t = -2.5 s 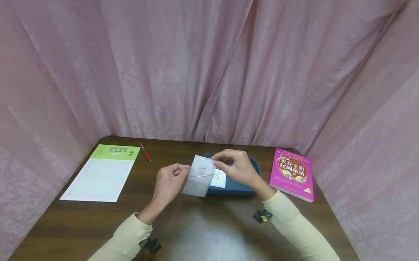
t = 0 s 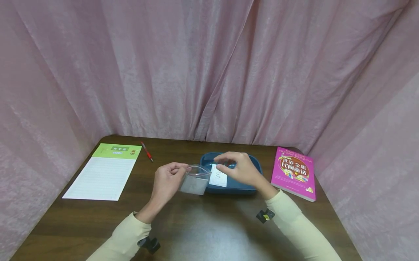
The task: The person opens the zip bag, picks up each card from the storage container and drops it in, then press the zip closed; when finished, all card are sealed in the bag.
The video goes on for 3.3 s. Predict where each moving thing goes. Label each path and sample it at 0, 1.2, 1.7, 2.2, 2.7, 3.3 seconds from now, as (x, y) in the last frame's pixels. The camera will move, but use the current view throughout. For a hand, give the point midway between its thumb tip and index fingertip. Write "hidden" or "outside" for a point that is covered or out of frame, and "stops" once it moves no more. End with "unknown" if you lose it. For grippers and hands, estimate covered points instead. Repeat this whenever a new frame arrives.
right hand: (214, 164) (221, 167) (221, 170) (222, 170) (224, 165) (227, 160)

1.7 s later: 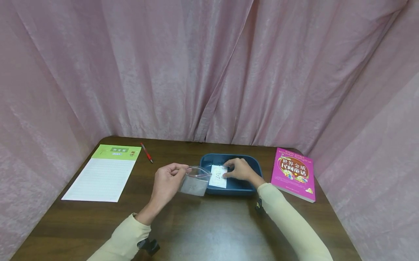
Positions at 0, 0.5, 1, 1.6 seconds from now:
right hand: (221, 171) (222, 171) (224, 166) (227, 161)

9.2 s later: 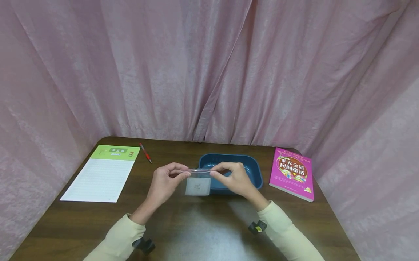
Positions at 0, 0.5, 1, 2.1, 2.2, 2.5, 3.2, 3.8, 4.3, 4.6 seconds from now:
left hand: (188, 172) (188, 172) (188, 175) (192, 176) (192, 177) (193, 177) (190, 176) (194, 179) stops
right hand: (209, 173) (209, 174) (210, 176) (205, 178) (205, 178) (203, 180) (205, 177) (205, 179) stops

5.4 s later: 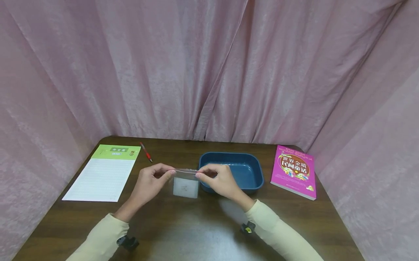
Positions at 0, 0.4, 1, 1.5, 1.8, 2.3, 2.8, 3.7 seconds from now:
clear plastic zip bag: (186, 183) (174, 182) (163, 183) (160, 184) stops
left hand: (173, 172) (165, 167) (154, 167) (151, 165) (152, 165) (153, 165) (154, 168) (153, 163)
right hand: (195, 175) (186, 172) (175, 170) (171, 166) (172, 165) (172, 166) (173, 168) (170, 163)

